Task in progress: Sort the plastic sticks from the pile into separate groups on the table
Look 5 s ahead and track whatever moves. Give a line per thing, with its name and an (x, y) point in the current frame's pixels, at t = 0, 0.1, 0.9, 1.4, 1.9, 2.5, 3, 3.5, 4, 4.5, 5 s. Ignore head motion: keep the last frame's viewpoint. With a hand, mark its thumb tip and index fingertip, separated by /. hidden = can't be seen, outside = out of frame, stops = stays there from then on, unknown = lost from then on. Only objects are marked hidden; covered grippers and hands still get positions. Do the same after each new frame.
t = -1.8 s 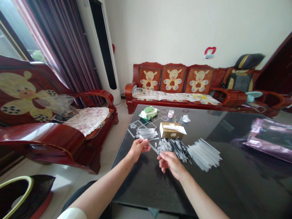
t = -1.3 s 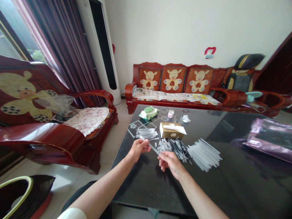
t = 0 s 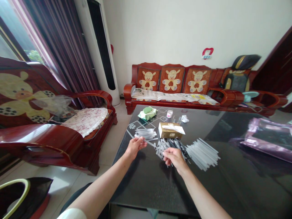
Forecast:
translucent plastic pen barrel: (149, 143) (149, 142) (151, 143) (148, 142) (153, 147) (157, 151) (157, 151) (172, 149) (201, 146) hidden hidden
left hand: (144, 137)/(144, 139) (144, 137)/(144, 139) (147, 139)/(147, 140) (145, 138)/(144, 139) (154, 145)/(155, 143) (156, 147)/(155, 151) (155, 146)/(151, 153) (142, 134)/(140, 142) (148, 142)/(147, 148) (153, 146)/(151, 152) (154, 149)/(153, 154)
right hand: (164, 152)/(165, 155) (170, 150)/(170, 154) (166, 152)/(165, 157) (180, 149)/(180, 155) (161, 152)/(159, 158) (159, 153)/(158, 161) (160, 153)/(161, 161) (171, 148)/(171, 152) (200, 146)/(199, 147) (176, 146)/(173, 146) (161, 156)/(161, 162)

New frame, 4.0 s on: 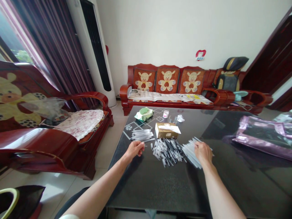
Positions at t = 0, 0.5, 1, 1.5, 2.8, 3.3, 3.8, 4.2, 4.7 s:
translucent plastic pen barrel: hidden hidden hidden (146, 142) (147, 142) (148, 144) (147, 149) (147, 148) (147, 146)
left hand: (145, 143)/(144, 149) (149, 147)/(148, 153) (150, 150)/(150, 155) (141, 148)/(143, 145) (150, 149)/(149, 147) (152, 150)/(151, 148) (144, 142)/(143, 141) (142, 141)/(142, 141) (142, 140)/(142, 139)
right hand: (195, 145)/(194, 146) (172, 146)/(169, 145) (158, 156)/(158, 162) (172, 149)/(173, 155) (160, 152)/(161, 159) (153, 156)/(153, 162) (153, 158)/(154, 163) (157, 152)/(154, 159) (156, 153)/(155, 159)

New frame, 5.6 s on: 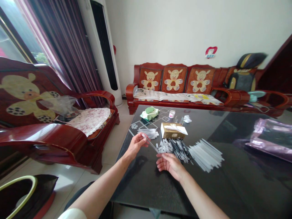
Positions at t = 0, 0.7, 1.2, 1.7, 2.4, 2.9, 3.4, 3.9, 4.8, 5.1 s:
translucent plastic pen barrel: (151, 144) (153, 146) (152, 145) (152, 145) (152, 144) (136, 132) (147, 139) (158, 148) (165, 153) (168, 151)
left hand: (147, 138)/(148, 138) (149, 140)/(148, 139) (151, 141)/(149, 139) (151, 141)/(149, 139) (150, 141)/(148, 139) (137, 132)/(134, 131) (142, 135)/(139, 134) (155, 144)/(158, 145) (147, 138)/(146, 142) (149, 139)/(149, 141)
right hand: (161, 154)/(157, 156) (160, 156)/(159, 157) (161, 155)/(159, 157) (160, 155)/(159, 157) (160, 155)/(160, 157) (168, 153)/(167, 155) (185, 152)/(184, 156) (163, 151)/(160, 157) (164, 153)/(165, 160) (167, 150)/(167, 156)

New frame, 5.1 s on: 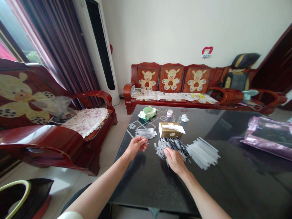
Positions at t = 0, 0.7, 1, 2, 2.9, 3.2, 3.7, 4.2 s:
translucent plastic pen barrel: (166, 150) (203, 145) hidden hidden hidden hidden hidden hidden
translucent plastic pen barrel: hidden hidden hidden (143, 134) (147, 143) (148, 142) (150, 144) (151, 146)
left hand: (147, 139)/(147, 141) (151, 145)/(150, 144) (156, 150)/(154, 150) (135, 138)/(136, 135) (143, 148)/(142, 142) (144, 145)/(145, 142) (156, 150)/(154, 146) (148, 139)/(149, 142)
right hand: (165, 150)/(165, 155) (205, 148)/(205, 148) (165, 152)/(162, 153) (174, 147)/(173, 148) (172, 148)/(171, 149) (170, 148)/(169, 151) (159, 151)/(156, 157) (160, 151)/(158, 158)

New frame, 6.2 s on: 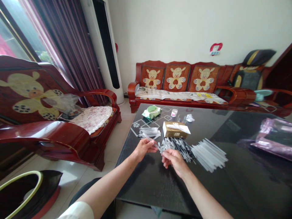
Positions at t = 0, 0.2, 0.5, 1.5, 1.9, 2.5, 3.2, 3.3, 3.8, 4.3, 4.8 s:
translucent plastic pen barrel: (156, 145) (157, 145) (157, 145) (156, 145) (155, 144) (156, 146) (154, 144) (155, 146) (160, 153) (160, 153) (159, 151)
left hand: (155, 141)/(156, 143) (155, 140)/(156, 143) (155, 141)/(156, 143) (153, 139)/(154, 142) (152, 138)/(152, 141) (155, 141)/(155, 143) (155, 141)/(153, 142) (157, 144)/(156, 144) (155, 141)/(157, 141) (160, 147)/(158, 148) (158, 144)/(155, 151)
right hand: (163, 151)/(163, 156) (164, 150)/(162, 156) (163, 152)/(163, 155) (164, 154)/(165, 157) (181, 148)/(181, 153) (165, 152)/(165, 159) (183, 150)/(184, 154) (179, 148)/(180, 153) (163, 154)/(160, 161) (162, 154)/(162, 162) (162, 154)/(163, 162)

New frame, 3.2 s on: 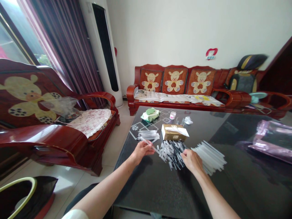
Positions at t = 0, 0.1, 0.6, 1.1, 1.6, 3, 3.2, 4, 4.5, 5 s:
translucent plastic pen barrel: (153, 147) (154, 150) (159, 157) (159, 156) stops
left hand: (153, 145)/(152, 145) (156, 147)/(155, 147) (154, 144)/(156, 144) (159, 150)/(157, 151) (156, 147)/(154, 154) (157, 148)/(155, 156) (157, 146)/(154, 157) (158, 149)/(155, 153) (157, 147)/(157, 152) (158, 150)/(156, 154)
right hand: (182, 153)/(183, 157) (178, 151)/(179, 156) (162, 158)/(159, 165) (161, 158)/(161, 166) (161, 158)/(162, 166) (162, 158)/(162, 160) (162, 158)/(162, 161) (161, 157)/(162, 164) stops

